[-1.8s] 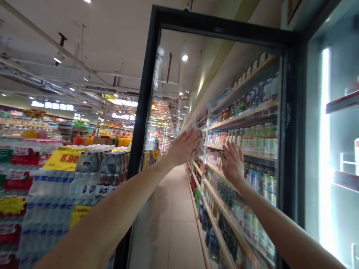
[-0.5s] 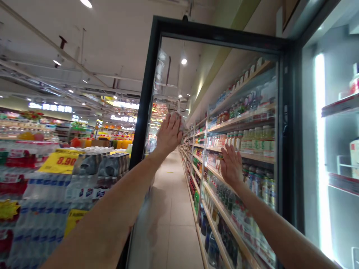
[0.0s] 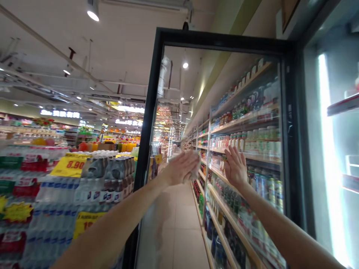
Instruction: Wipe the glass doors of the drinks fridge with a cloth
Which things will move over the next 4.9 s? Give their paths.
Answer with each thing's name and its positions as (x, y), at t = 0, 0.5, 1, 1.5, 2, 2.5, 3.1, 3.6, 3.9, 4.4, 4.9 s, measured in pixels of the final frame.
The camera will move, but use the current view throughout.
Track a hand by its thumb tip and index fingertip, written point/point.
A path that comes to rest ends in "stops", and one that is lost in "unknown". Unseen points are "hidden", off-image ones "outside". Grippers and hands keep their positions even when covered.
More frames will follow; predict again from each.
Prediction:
off-white cleaning cloth: (191, 164) (191, 170) (191, 176) (190, 197) (192, 148) (220, 137) (204, 154) (198, 165) (261, 166) (256, 173) (262, 194)
left hand: (187, 166)/(195, 154) (192, 180)/(199, 168) (191, 185)/(199, 173) (187, 202)/(198, 192) (180, 165)/(178, 147) (179, 164)/(177, 148) (178, 162)/(177, 147) (178, 164)/(176, 149) (184, 176)/(180, 160) stops
right hand: (225, 162)/(225, 150) (225, 162)/(224, 150) (225, 162)/(224, 150) (226, 162)/(225, 149) (181, 155)/(184, 141) (218, 145)/(217, 133) (203, 162)/(198, 152) (197, 172)/(193, 161) (251, 166)/(257, 157) (246, 176)/(252, 164) (250, 197)/(256, 185)

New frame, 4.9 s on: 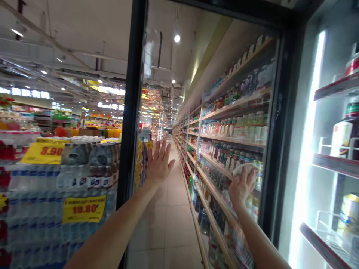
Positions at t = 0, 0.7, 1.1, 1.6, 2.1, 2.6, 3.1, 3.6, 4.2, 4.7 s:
off-white cleaning cloth: (245, 172) (204, 182) (241, 190) (257, 183) (258, 175) (248, 164) (245, 155) (242, 150) (253, 143) (236, 136)
left hand: (173, 159)/(169, 144) (174, 182)/(173, 167) (174, 182)/(173, 167) (174, 182)/(172, 167) (173, 182)/(172, 168) stops
right hand: (235, 174)/(241, 164) (200, 191)/(198, 178) (233, 195)/(241, 183) (246, 184)/(255, 175) (246, 177)/(255, 167) (240, 168)/(244, 157) (238, 160)/(240, 150) (236, 156)/(238, 146) (245, 148)/(250, 138) (231, 142)/(231, 133)

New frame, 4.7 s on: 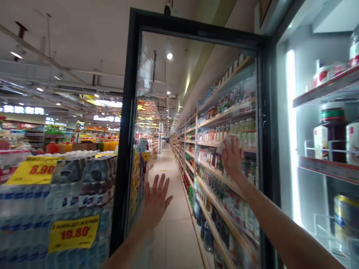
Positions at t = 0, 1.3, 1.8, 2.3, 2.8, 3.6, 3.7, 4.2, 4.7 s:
off-white cleaning cloth: (229, 145) (230, 122) (186, 124) (172, 188) (174, 191) (224, 184) (208, 182) (220, 181) (229, 185)
left hand: (169, 194)/(169, 180) (162, 170)/(158, 152) (156, 174)/(152, 157) (152, 190)/(149, 168) (159, 199)/(156, 178) (163, 198)/(156, 179) (164, 197)/(156, 179) (168, 200)/(157, 182) (168, 199)/(156, 181)
right hand: (225, 151)/(224, 142) (222, 124)/(226, 116) (179, 133)/(176, 124) (172, 194)/(165, 186) (173, 201)/(166, 192) (216, 190)/(221, 177) (201, 190)/(202, 177) (211, 189)/(214, 176) (221, 191)/(225, 179)

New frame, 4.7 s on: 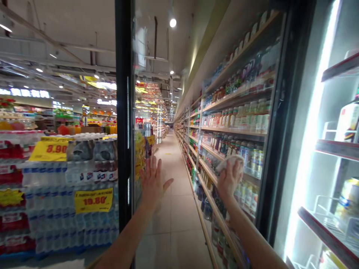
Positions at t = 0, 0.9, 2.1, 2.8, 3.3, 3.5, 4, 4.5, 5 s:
off-white cleaning cloth: (232, 166) (243, 165) (235, 154) (213, 156) (203, 152) (256, 142) (255, 140) (225, 138) (207, 143)
left hand: (171, 176)/(159, 159) (171, 176)/(159, 159) (180, 174)/(175, 156) unknown
right hand: (224, 171)/(228, 160) (234, 168)/(238, 158) (227, 161)/(230, 149) (211, 165)/(206, 156) (203, 160)/(197, 153) (245, 147)/(251, 137) (246, 145)/(250, 135) (220, 145)/(217, 135) (206, 151)/(201, 142)

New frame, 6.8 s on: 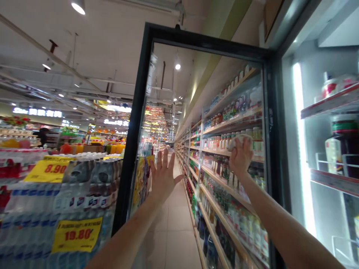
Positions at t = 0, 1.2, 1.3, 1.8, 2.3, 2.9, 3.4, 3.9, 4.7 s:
off-white cleaning cloth: (240, 143) (186, 158) (185, 155) (194, 194) (202, 191) (162, 147) (162, 174) (160, 161) (191, 183)
right hand: (234, 149)/(234, 140) (211, 161)/(214, 146) (216, 159)/(219, 145) (215, 161)/(217, 148) stops

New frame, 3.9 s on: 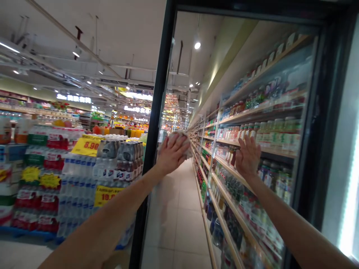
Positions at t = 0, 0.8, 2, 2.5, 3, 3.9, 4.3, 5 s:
off-white cleaning cloth: (178, 144) (207, 168) (190, 125) (203, 136) (208, 135) (193, 125) (186, 110) (225, 146)
left hand: (186, 166)/(193, 155) (205, 178)/(215, 173) (204, 138)/(204, 125) (209, 154)/(214, 142) (213, 149)/(218, 137) (205, 136)/(206, 124) (202, 124)/(201, 111) (226, 155)/(234, 145)

